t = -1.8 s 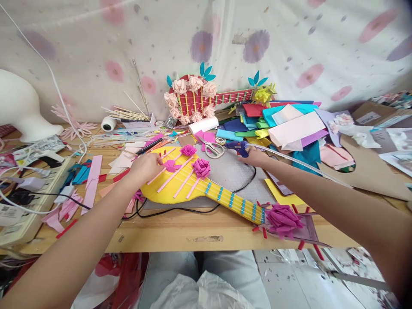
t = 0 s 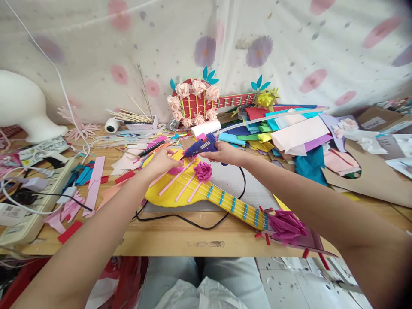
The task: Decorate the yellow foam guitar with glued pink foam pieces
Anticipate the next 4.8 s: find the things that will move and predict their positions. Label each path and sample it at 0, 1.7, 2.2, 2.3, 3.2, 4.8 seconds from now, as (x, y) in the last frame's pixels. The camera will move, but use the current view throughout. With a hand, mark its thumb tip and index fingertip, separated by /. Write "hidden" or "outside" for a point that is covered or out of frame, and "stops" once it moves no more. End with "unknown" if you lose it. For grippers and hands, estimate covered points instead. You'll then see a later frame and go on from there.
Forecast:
blue hot glue gun: (202, 145) (245, 153) (248, 149) stops
pink foam petal: (171, 153) (171, 146) (185, 152) (186, 151) (192, 153) (190, 151)
left hand: (185, 165)/(174, 155) (185, 153)/(173, 146) (194, 150)/(180, 146) (193, 149)/(179, 145) (195, 159)/(192, 139) (194, 154)/(188, 138)
right hand: (198, 156)/(209, 157) (252, 173)/(260, 170) (191, 150)/(195, 151) (190, 150)/(192, 151) (205, 147)/(208, 148) unknown

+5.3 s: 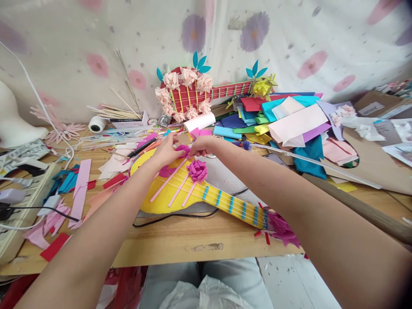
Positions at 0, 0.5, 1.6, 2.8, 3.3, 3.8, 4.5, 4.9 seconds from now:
left hand: (186, 151)/(179, 135) (187, 152)/(179, 135) (186, 158)/(180, 134) (186, 154)/(192, 133) (160, 139)/(161, 131) (152, 156)/(152, 158) (172, 170)/(168, 167) (171, 173)/(173, 168)

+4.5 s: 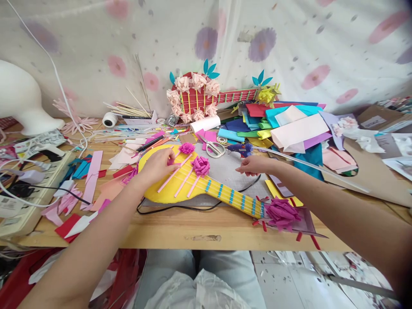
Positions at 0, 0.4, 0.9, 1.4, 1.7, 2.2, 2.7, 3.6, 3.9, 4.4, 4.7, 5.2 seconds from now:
blue hot glue gun: (243, 149) (243, 149) (243, 149) (243, 149) (243, 149) (243, 149) (243, 149) (255, 141) (239, 133) (210, 143) stops
pink foam petal: (172, 163) (174, 162) (173, 156) (172, 159) (171, 161) (177, 151) (180, 154) (182, 157) (182, 157) (178, 158) stops
left hand: (178, 164)/(174, 162) (177, 167)/(178, 163) (179, 158)/(171, 147) (173, 163)/(168, 149) (168, 162)/(168, 148) (182, 159)/(177, 143) (188, 154)/(184, 146) (190, 157)/(183, 153) (190, 156)/(183, 153) (184, 156)/(173, 154) stops
right hand: (235, 171)/(245, 175) (231, 172)/(241, 175) (193, 159)/(193, 154) (180, 161)/(179, 155) (179, 158)/(181, 152) (179, 149)/(181, 145) (220, 166)/(228, 168) (248, 150)/(248, 150) (232, 144)/(236, 151) (204, 153)/(216, 157) (203, 154)/(216, 157) (203, 152)/(213, 153)

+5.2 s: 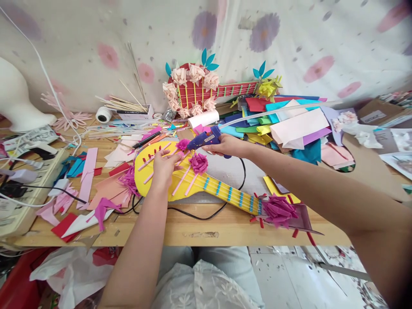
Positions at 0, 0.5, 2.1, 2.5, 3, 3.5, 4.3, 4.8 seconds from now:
blue hot glue gun: (206, 138) (206, 139) (242, 147) stops
pink foam petal: (175, 154) (175, 154) (160, 150) (153, 145) (168, 146) (180, 146) stops
left hand: (180, 154)/(169, 151) (180, 153)/(168, 151) (168, 149)/(159, 144) (165, 149)/(156, 142) (173, 147)/(166, 142) (175, 151)/(169, 141) (176, 152)/(167, 149) (176, 151)/(169, 149)
right hand: (201, 150)/(211, 151) (201, 151)/(212, 152) (232, 165)/(240, 162) (175, 152)/(174, 132) (182, 145)/(183, 134) (182, 145)/(183, 137) (183, 148)/(184, 140) (184, 147)/(184, 140)

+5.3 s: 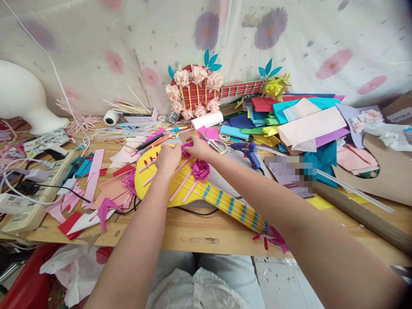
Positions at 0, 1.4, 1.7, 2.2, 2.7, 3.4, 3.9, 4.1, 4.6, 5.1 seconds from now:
blue hot glue gun: (247, 149) (247, 149) (247, 149) (247, 149) (247, 149) (247, 150) (245, 146) (245, 145) (218, 136) (201, 138)
pink foam petal: hidden (169, 166) (169, 166) (169, 164) (170, 163) (160, 153) (161, 153) (166, 154) (175, 154) (175, 151)
right hand: (185, 149)/(186, 142) (187, 139)/(192, 136) (202, 150)/(204, 147) (218, 158)/(219, 159) (234, 168)/(238, 167) (250, 174)/(259, 172) unknown

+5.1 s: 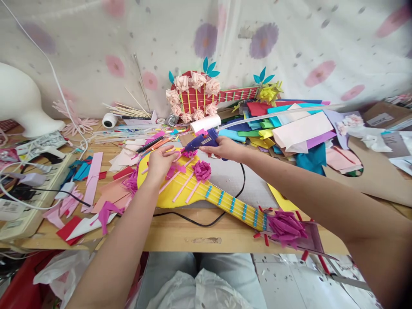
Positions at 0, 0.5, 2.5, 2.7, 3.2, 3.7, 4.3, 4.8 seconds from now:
blue hot glue gun: (203, 141) (201, 142) (250, 144) (246, 148) stops
pink foam petal: (176, 154) (176, 153) (160, 136) (160, 135) (160, 135) (159, 134) (177, 144) (185, 147)
left hand: (180, 154)/(175, 146) (180, 154)/(174, 149) (174, 149)/(169, 143) (177, 149)/(172, 142) (178, 149)/(171, 141) (170, 146)/(161, 138) (179, 152)/(173, 140) (179, 153)/(179, 141)
right hand: (198, 149)/(207, 153) (196, 150)/(206, 153) (239, 149)/(241, 149) (239, 154)/(243, 156) (248, 174)/(254, 169) (179, 161)/(176, 142) (187, 152)/(184, 145) (188, 152)/(185, 145)

